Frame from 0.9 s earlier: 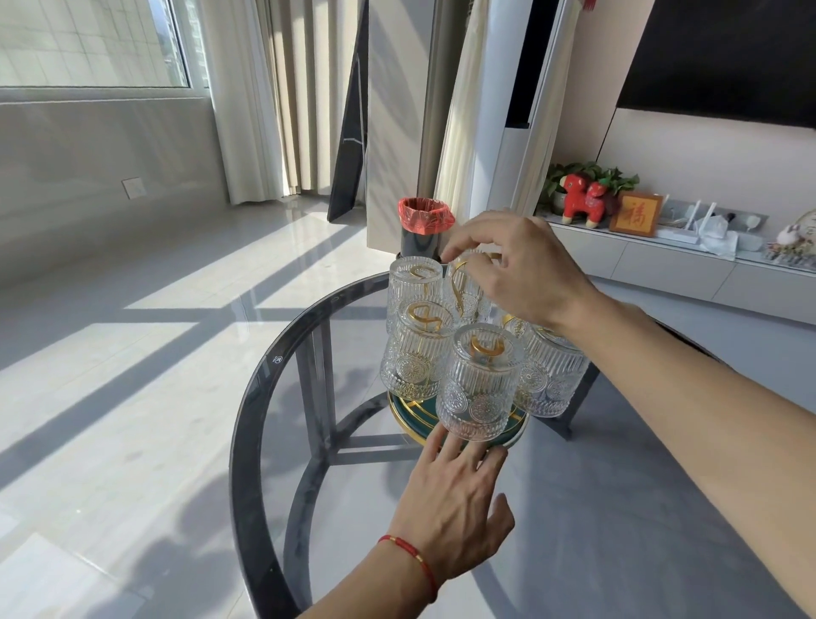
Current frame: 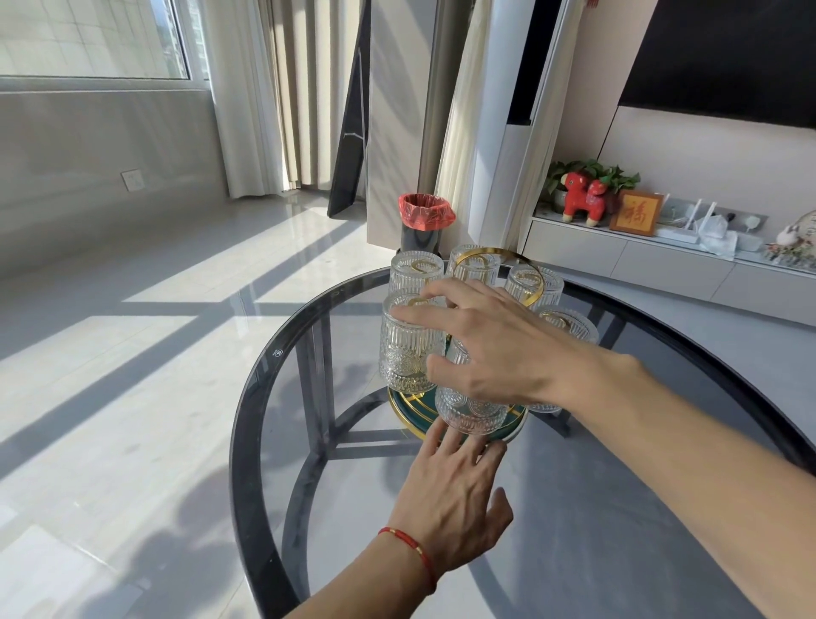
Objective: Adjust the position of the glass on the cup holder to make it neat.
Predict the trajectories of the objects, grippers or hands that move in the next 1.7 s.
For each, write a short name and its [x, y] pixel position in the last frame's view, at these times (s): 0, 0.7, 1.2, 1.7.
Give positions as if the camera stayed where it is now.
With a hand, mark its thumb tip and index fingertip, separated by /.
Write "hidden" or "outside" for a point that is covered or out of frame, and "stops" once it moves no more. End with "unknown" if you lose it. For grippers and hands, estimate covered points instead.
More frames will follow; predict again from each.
right hand: [424, 358]/[393, 307] [431, 369]/[397, 307] [519, 329]/[496, 303] [495, 390]/[483, 340]

